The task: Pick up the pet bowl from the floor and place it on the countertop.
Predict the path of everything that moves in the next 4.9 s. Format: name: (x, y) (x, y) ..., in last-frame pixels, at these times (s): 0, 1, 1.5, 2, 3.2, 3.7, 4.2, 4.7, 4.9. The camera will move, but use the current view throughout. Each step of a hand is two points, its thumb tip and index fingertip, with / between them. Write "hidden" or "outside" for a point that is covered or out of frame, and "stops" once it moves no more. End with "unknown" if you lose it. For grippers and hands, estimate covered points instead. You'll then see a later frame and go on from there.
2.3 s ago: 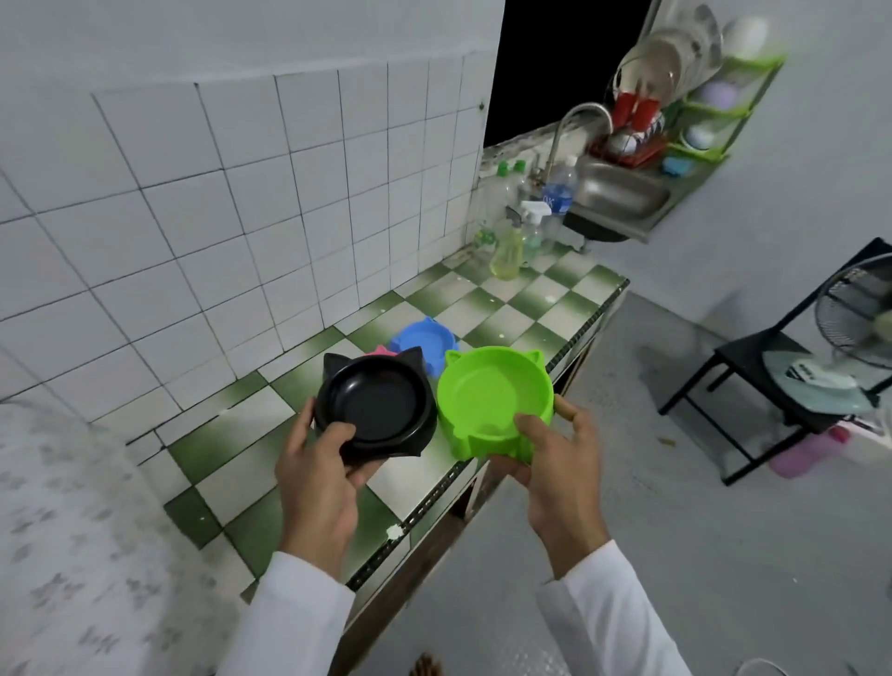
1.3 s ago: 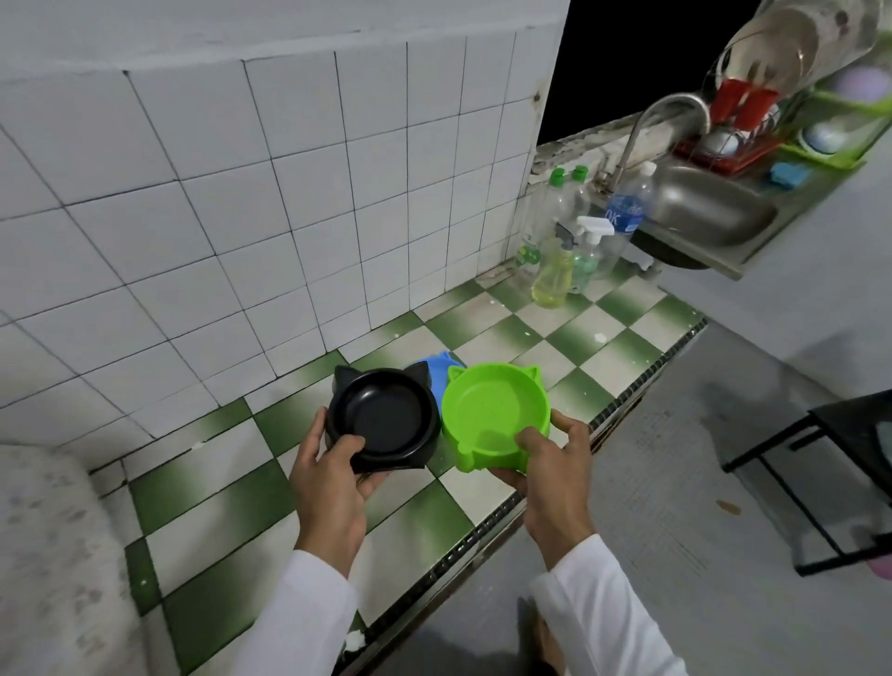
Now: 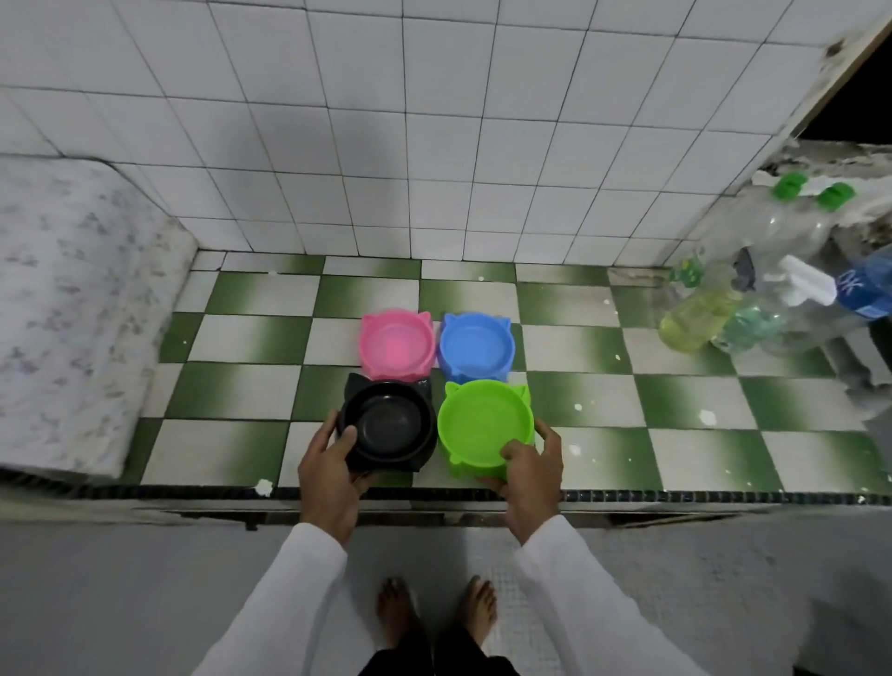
green cat-ear pet bowl: (485, 424) (482, 429) (484, 429) (483, 430) (473, 452) (473, 452) hidden hidden hidden
left hand: (356, 432)/(340, 409) (365, 434)/(346, 414) (360, 436)/(347, 418) (358, 439)/(344, 423) (336, 398)/(303, 364) (125, 399)/(87, 370) outside outside outside
right hand: (502, 451)/(526, 417) (517, 430)/(520, 421) (521, 441)/(516, 443) (512, 443)/(514, 446) (424, 382)/(447, 337) (215, 353)/(248, 291) outside outside outside

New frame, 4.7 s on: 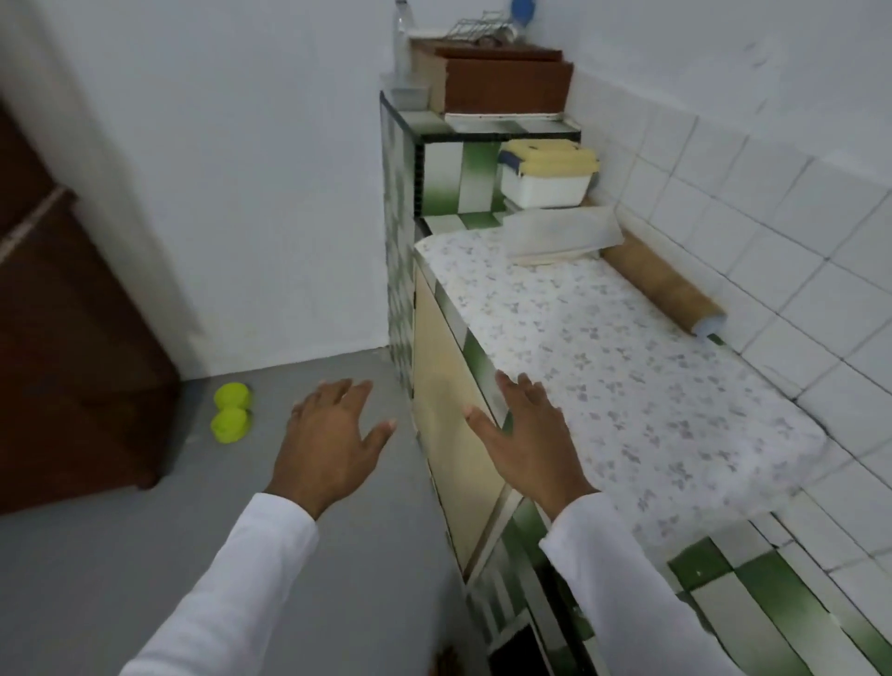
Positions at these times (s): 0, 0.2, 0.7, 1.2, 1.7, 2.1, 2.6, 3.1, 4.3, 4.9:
left hand: (393, 418)/(363, 385) (359, 383)/(330, 364) (303, 344)/(273, 327) (236, 305)/(214, 310) (191, 283)/(170, 294) (186, 266)/(165, 279) (180, 276)/(162, 288) (185, 336)/(169, 342) (216, 425)/(204, 428) (215, 434)/(210, 433)
right hand: (470, 402)/(501, 368) (426, 366)/(451, 336) (360, 319)/(378, 296) (289, 290)/(305, 273) (240, 263)/(256, 252) (227, 252)/(239, 244) (207, 257)/(214, 252) (206, 310)/(212, 304) (235, 387)/(246, 380) (243, 394)/(244, 390)

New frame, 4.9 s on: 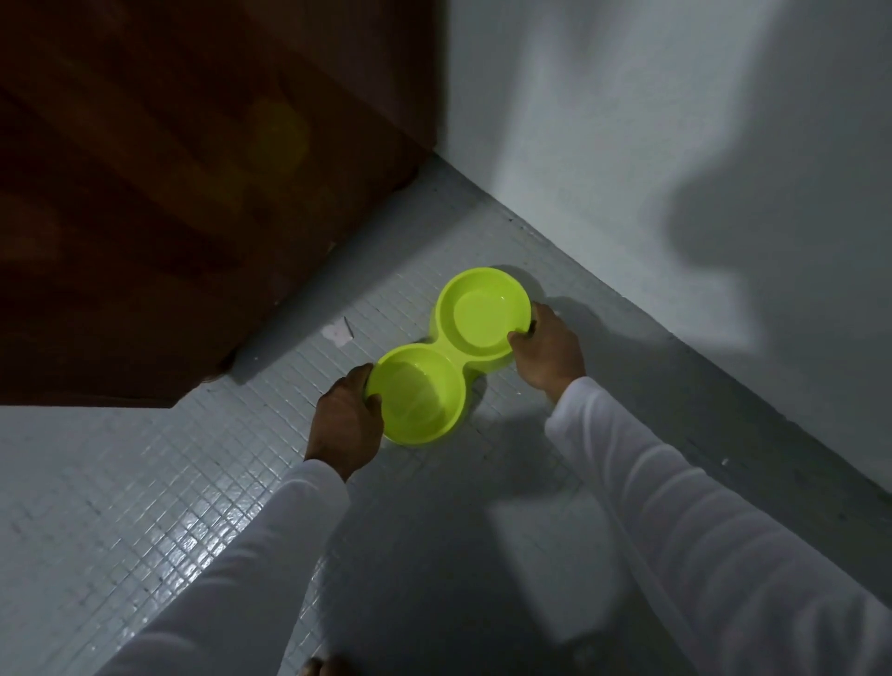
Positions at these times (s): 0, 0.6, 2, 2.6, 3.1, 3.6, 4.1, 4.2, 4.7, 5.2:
lime double pet bowl: (450, 355) (453, 366) (513, 349) hidden hidden hidden hidden hidden hidden hidden
left hand: (371, 398)/(371, 373) (352, 366)/(366, 338) (342, 293)/(373, 289) unknown
right hand: (512, 337)/(524, 318) (526, 360)/(536, 316) (685, 324)/(648, 320) unknown

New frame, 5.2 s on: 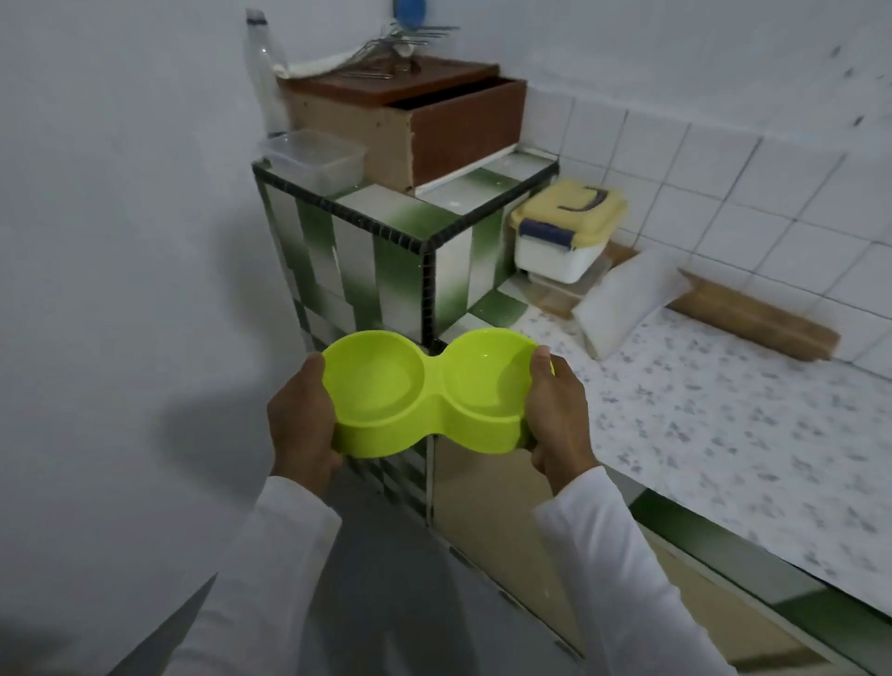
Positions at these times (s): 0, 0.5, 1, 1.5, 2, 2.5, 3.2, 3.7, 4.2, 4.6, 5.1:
lime double pet bowl: (433, 387) (692, 457) outside outside outside outside hidden hidden outside outside outside
left hand: (318, 348)/(319, 361) (586, 384)/(571, 397) (884, 491)/(853, 495) outside outside outside outside outside outside outside outside
right hand: (548, 344)/(539, 346) (879, 451)/(835, 442) outside outside unknown

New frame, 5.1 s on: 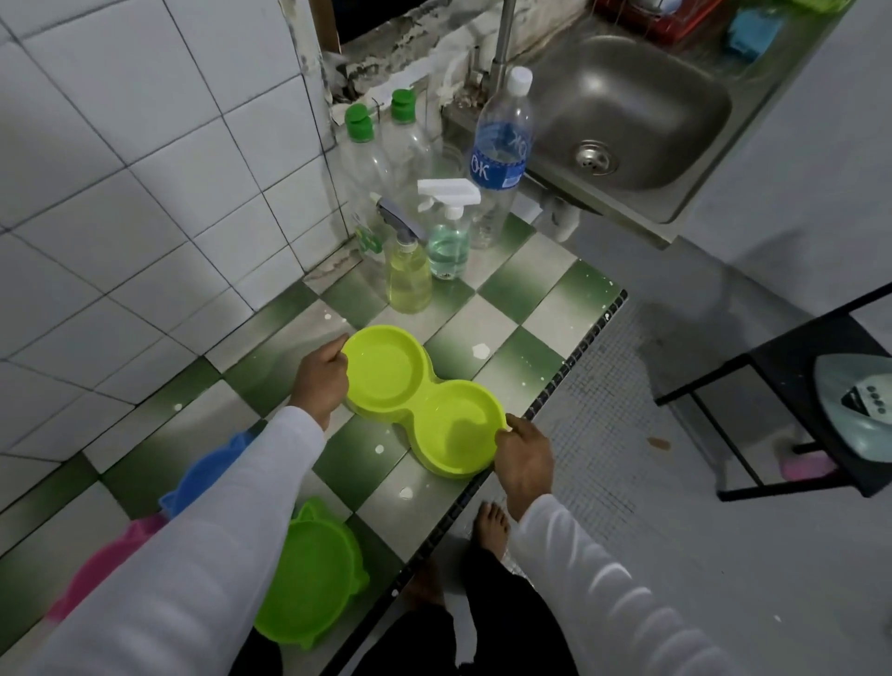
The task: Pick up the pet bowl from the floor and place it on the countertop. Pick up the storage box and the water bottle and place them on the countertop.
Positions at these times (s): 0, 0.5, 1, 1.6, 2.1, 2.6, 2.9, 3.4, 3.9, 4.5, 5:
left hand: (337, 359)/(350, 338) (344, 360)/(359, 343) (344, 359)/(359, 340) (370, 390)/(351, 372) (356, 423)/(324, 383) (314, 481)/(265, 429) (298, 570)/(239, 513) outside outside outside outside
right hand: (499, 440)/(496, 419) (498, 438)/(489, 420) (498, 439)/(501, 419) (482, 412)/(507, 400) (445, 415)/(477, 365) (404, 442)/(422, 367) (386, 502)/(394, 406) outside/(284, 569) outside outside outside

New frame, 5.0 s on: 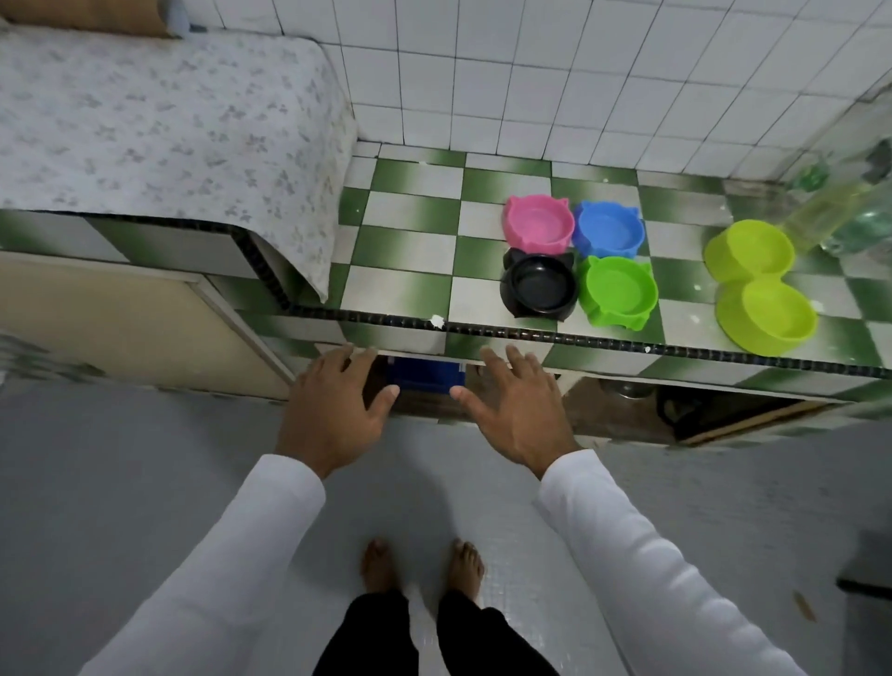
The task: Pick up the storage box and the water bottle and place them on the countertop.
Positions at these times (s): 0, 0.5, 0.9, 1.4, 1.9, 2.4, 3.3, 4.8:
blue storage box with handle: (425, 374) (425, 374) (425, 374) (425, 374) (425, 374) (423, 367) (423, 369) (407, 433)
left hand: (393, 385)/(370, 354) (391, 419)/(374, 391) (405, 413)/(394, 391) (407, 400)/(396, 383) (405, 372)/(397, 357) (406, 355)/(396, 342) (403, 356)/(396, 340) (374, 436)/(362, 412)
right hand: (457, 383)/(486, 344) (440, 413)/(465, 386) (434, 413)/(453, 392) (434, 402)/(452, 384) (444, 374)/(458, 360) (449, 356)/(459, 344) (448, 360)/(457, 348) (448, 432)/(461, 411)

